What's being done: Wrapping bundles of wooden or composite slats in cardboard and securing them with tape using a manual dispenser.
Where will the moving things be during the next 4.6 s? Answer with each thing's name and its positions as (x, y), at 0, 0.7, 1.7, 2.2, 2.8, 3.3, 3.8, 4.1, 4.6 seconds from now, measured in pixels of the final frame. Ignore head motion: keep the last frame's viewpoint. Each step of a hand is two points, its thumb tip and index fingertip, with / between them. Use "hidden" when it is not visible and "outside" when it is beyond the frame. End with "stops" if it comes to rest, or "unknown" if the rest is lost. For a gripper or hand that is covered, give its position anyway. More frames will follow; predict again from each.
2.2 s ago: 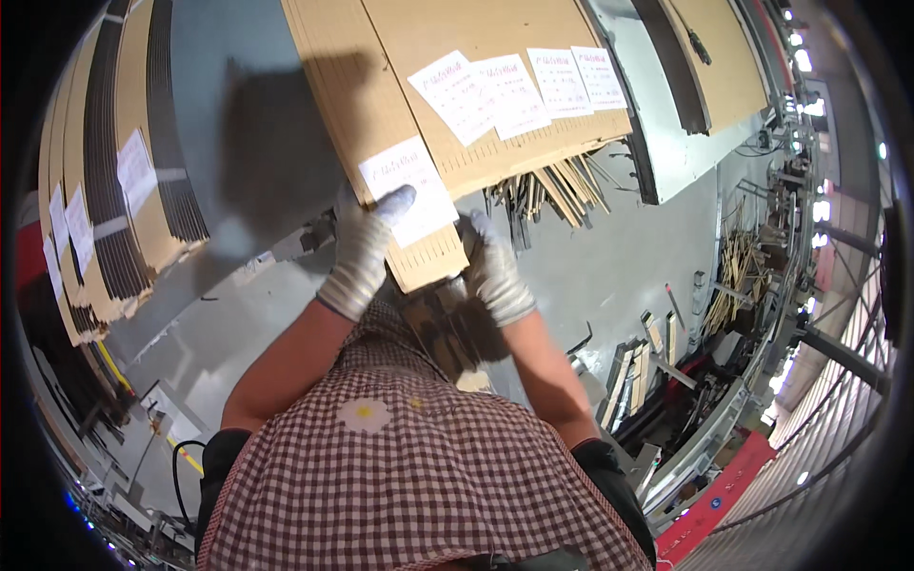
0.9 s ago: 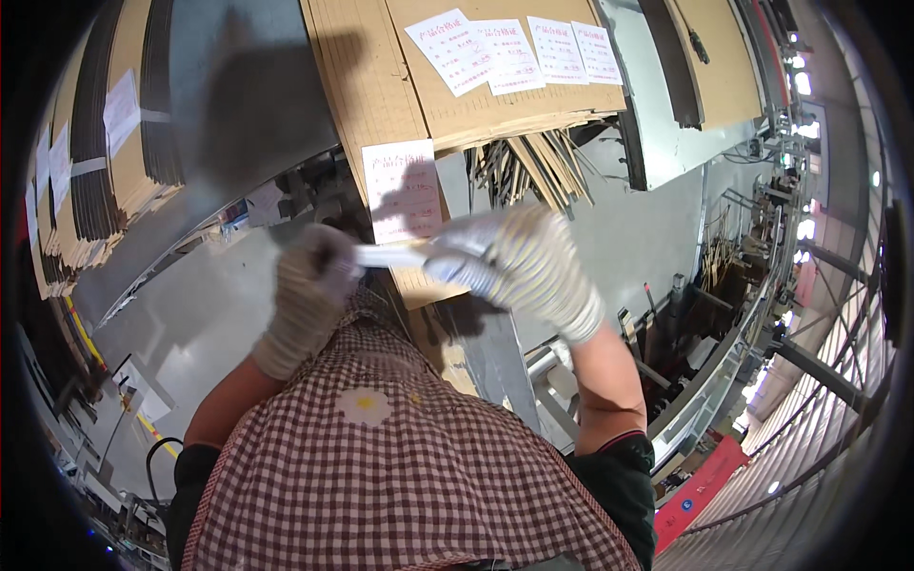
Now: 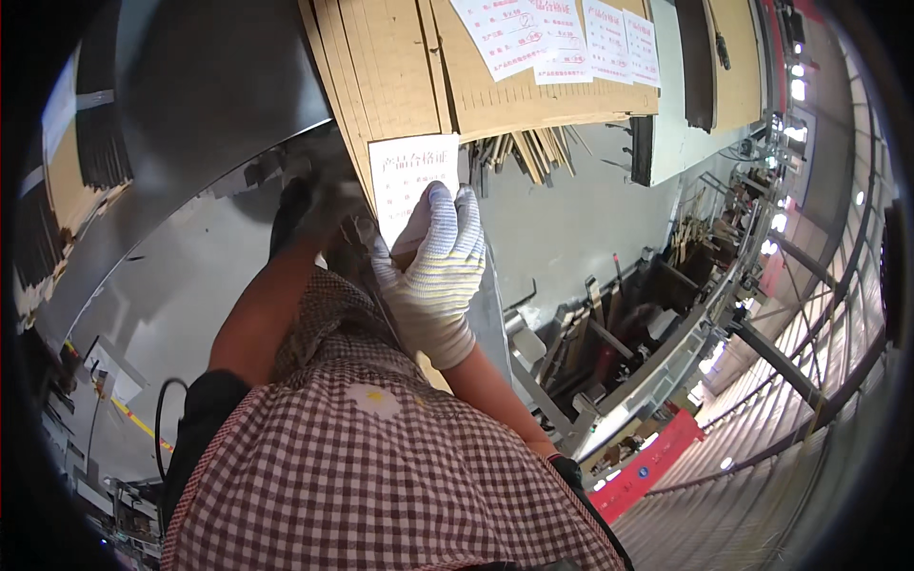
bundle of brown slats: (397, 121) (370, 82) (397, 186) (399, 185) (409, 202) (408, 196) (401, 182) (401, 181) (403, 162)
white tape roll: hidden (509, 213) (505, 263) (466, 239) (495, 273) (497, 259) (472, 175) (471, 236) (443, 219)
white label with red print: (414, 188) (417, 176) (469, 402) (472, 405) hidden hidden (475, 417) (491, 421) (504, 432)
left hand: (378, 182)/(381, 170) (427, 236)/(436, 200) (339, 162)/(367, 137) (334, 156)/(374, 129) (361, 154)/(362, 98) (357, 136)/(372, 106) (341, 99)/(395, 81) (368, 193)/(361, 163) (414, 264)/(392, 217)
right hand: (380, 240)/(442, 185) (482, 243)/(479, 220) (413, 312)/(478, 248) (442, 256)/(451, 235) (403, 324)/(472, 263) (405, 310)/(474, 254) (382, 237)/(445, 178) (445, 250)/(453, 240) (449, 302)/(403, 265)

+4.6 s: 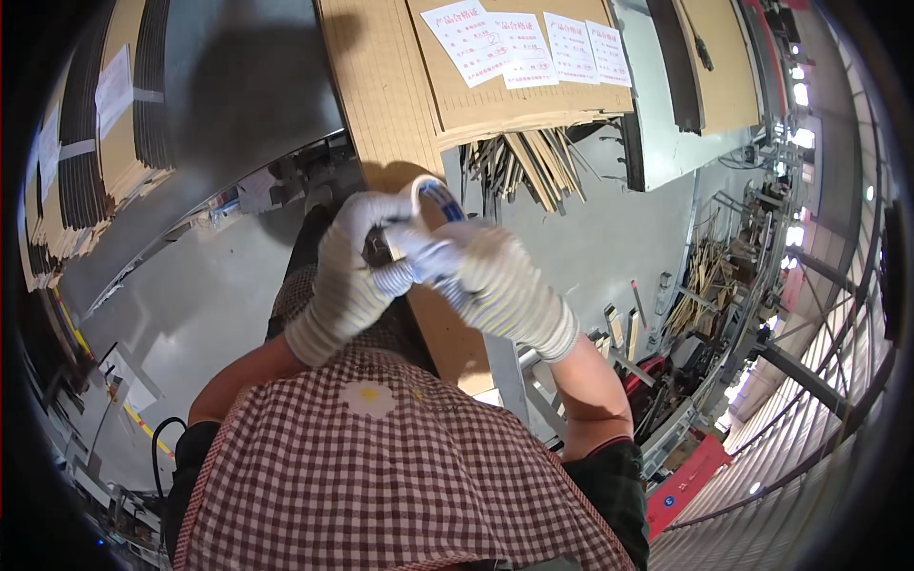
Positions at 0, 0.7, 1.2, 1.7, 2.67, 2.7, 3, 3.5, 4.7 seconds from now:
bundle of brown slats: (400, 157) (402, 169) (410, 186) (412, 183) (430, 266) (433, 275) (436, 313) (423, 260) (440, 279)
white tape roll: (436, 207) (468, 176) (324, 195) (474, 206) (472, 236) (476, 234) (406, 202) (462, 167) (486, 180)
left hand: (410, 243)/(391, 202) (374, 199)/(376, 186) (327, 209)/(336, 192) (418, 222)/(430, 180) (410, 206)/(400, 175) (411, 222)/(400, 187) (404, 261)/(372, 223) (374, 188)/(377, 172) (419, 211)/(428, 164)
right hand: (439, 276)/(393, 225) (392, 236)/(438, 182) (381, 224)/(429, 175) (452, 234)/(451, 218) (479, 244)/(463, 223) (483, 250)/(466, 229) (428, 270)/(355, 237) (404, 219)/(444, 177) (465, 193)/(469, 176)

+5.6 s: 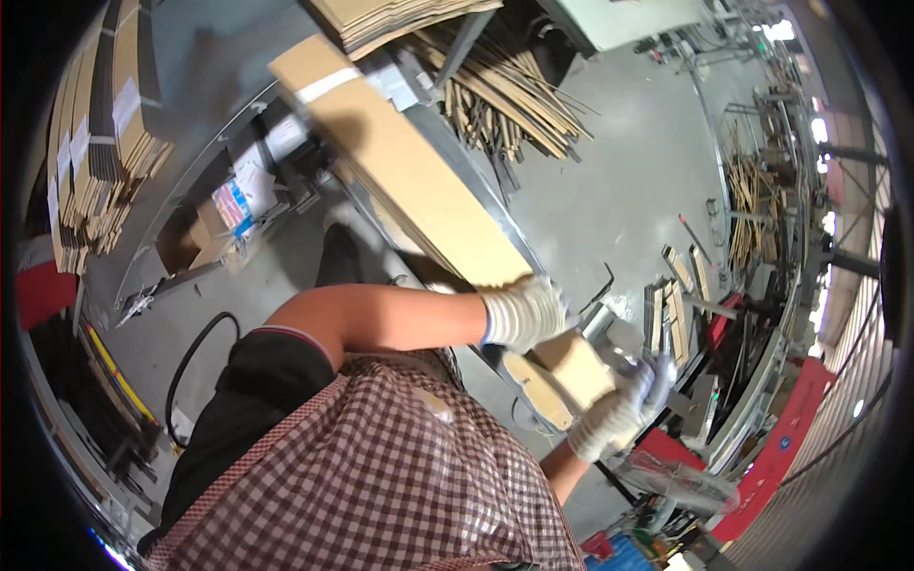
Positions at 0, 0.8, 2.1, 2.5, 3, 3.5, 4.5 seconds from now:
bundle of brown slats: (446, 214) (303, 379) (536, 279) (241, 64) (155, 30) (166, 19) (166, 19)
bundle of brown slats: (350, 17) (350, 17) (350, 17) (350, 17) (350, 17) (350, 17) outside
white tape roll: (654, 378) (375, 305) hidden (403, 277) (541, 209) (498, 170) (394, 90)
white label with red print: hidden hidden (802, 498) (352, 147) (158, 62) stops
white label with red print: outside outside outside outside outside outside (342, 15)
left hand: (523, 340)/(563, 312) (305, 358)/(303, 313) (482, 373)/(502, 310) (254, 157)/(320, 129) (188, 139)/(204, 121) outside (348, 5)/(334, 13)
right hand: (649, 364)/(658, 348) (333, 381)/(344, 310) (720, 318)/(759, 336) (380, 243)/(421, 191) (521, 201)/(524, 197) (557, 255)/(559, 260) (439, 49)/(404, 54)

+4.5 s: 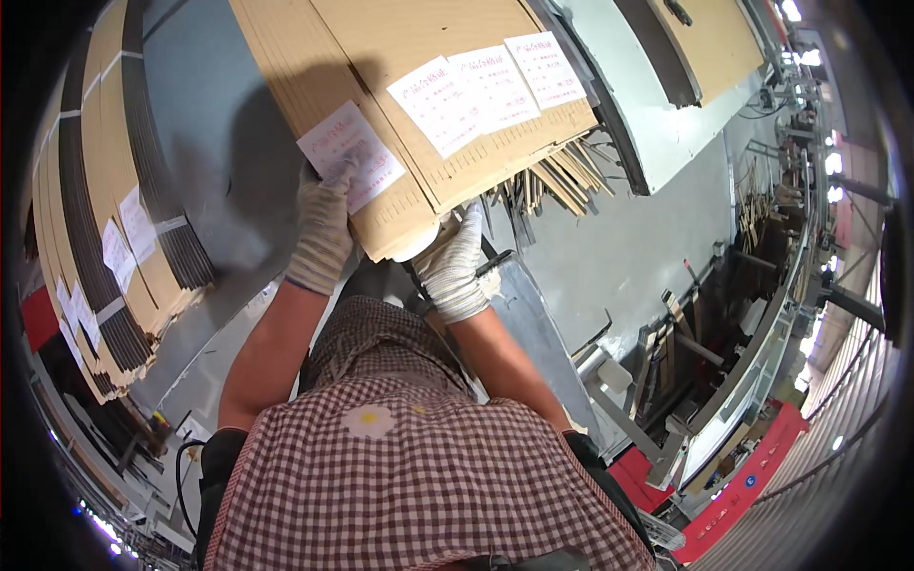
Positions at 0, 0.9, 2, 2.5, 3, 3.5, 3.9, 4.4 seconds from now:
bundle of brown slats: (317, 100) (388, 183) (397, 192) (402, 205) (387, 192) (387, 190) (404, 202) (419, 242)
white tape roll: (417, 240) (494, 235) (508, 244) (495, 241) (445, 301) (521, 245) (499, 251) (534, 317)
white label with red print: (350, 156) (441, 266) (438, 254) (437, 258) (428, 239) (441, 249) (453, 282) hidden
left hand: (357, 152)/(339, 140) (433, 259)/(412, 228) (411, 274)/(406, 267) (459, 252)/(455, 235) (441, 295)/(430, 268) (456, 290)/(462, 260) (401, 243)/(384, 221) (370, 248)/(380, 215)
right hand: (468, 194)/(426, 183) (499, 249)/(478, 220) (483, 251)/(503, 226) (429, 303)/(458, 247) (421, 291)/(453, 244) (502, 253)/(495, 243) (486, 261)/(465, 252) (477, 369)/(516, 311)

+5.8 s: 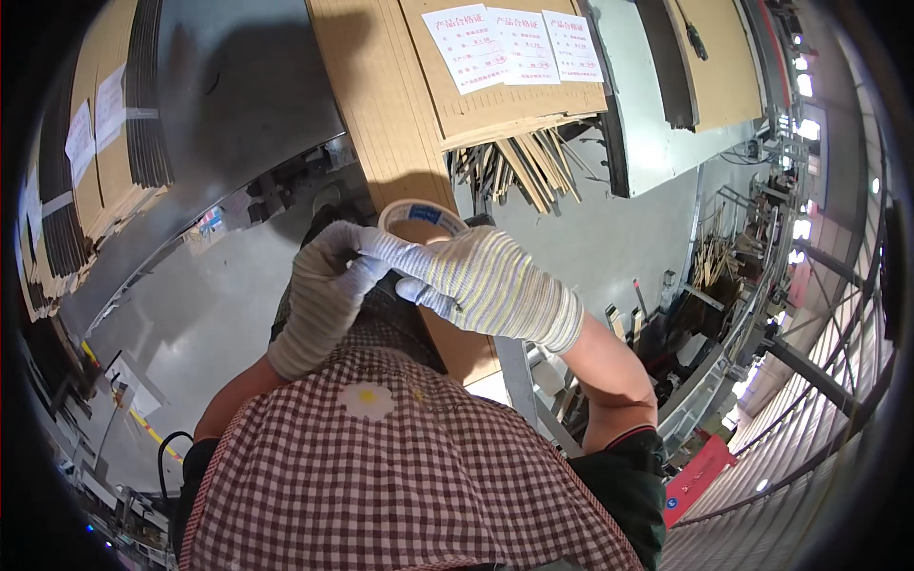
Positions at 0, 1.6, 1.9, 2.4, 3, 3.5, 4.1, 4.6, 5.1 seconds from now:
bundle of brown slats: (404, 171) (400, 163) (413, 179) (424, 234) (428, 267) (427, 243) (432, 261) (443, 275) (446, 290)
white tape roll: (423, 228) (490, 199) (475, 187) (470, 196) (410, 226) (478, 173) (324, 223) (495, 203) (462, 196)
left hand: (384, 259)/(370, 251) (425, 228)/(434, 192) (369, 169)/(336, 133) (395, 158)/(392, 143) (365, 258)/(352, 251) (387, 218)/(395, 193) (334, 217)/(334, 188) (423, 223)/(434, 175) (406, 200)/(384, 136)
right hand: (407, 290)/(372, 239) (461, 227)/(455, 200) (459, 196)/(452, 184) (476, 226)/(459, 197) (392, 281)/(352, 242) (400, 239)/(429, 192) (389, 231)/(421, 178) (470, 213)/(468, 199) (450, 197)/(450, 193)

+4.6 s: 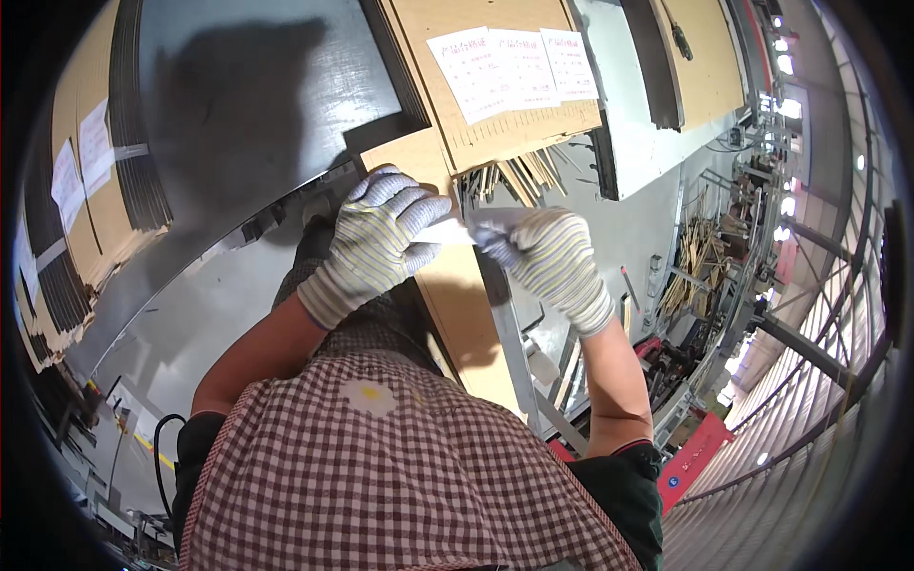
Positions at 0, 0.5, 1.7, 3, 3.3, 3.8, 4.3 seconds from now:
bundle of brown slats: (454, 71) (454, 71) (454, 71) outside outside outside (326, 4)
wide stack of brown slats: (540, 60) (540, 60) (540, 60) outside outside outside (429, 1)
white tape roll: (500, 226) (465, 215) hidden (537, 48) (523, 44) (564, 32) (531, 186)
white label with red print: (470, 74) (470, 74) (470, 74) (369, 95) (348, 123) (373, 93) (364, 96)
white label with red print: (526, 69) (526, 69) (526, 69) (436, 86) (418, 107) (446, 72) (451, 72)
white label with red print: (570, 64) (570, 64) (570, 64) (501, 83) (484, 93) (497, 59) (506, 53)
left hand: (433, 248)/(444, 203) (416, 226)/(396, 169) unknown
right hand: (481, 241)/(478, 227) (454, 217)/(453, 212) (69, 109)/(86, 91) (511, 29)/(515, 38) (483, 36)/(493, 38) (496, 56)/(527, 23) (524, 160)/(520, 162)

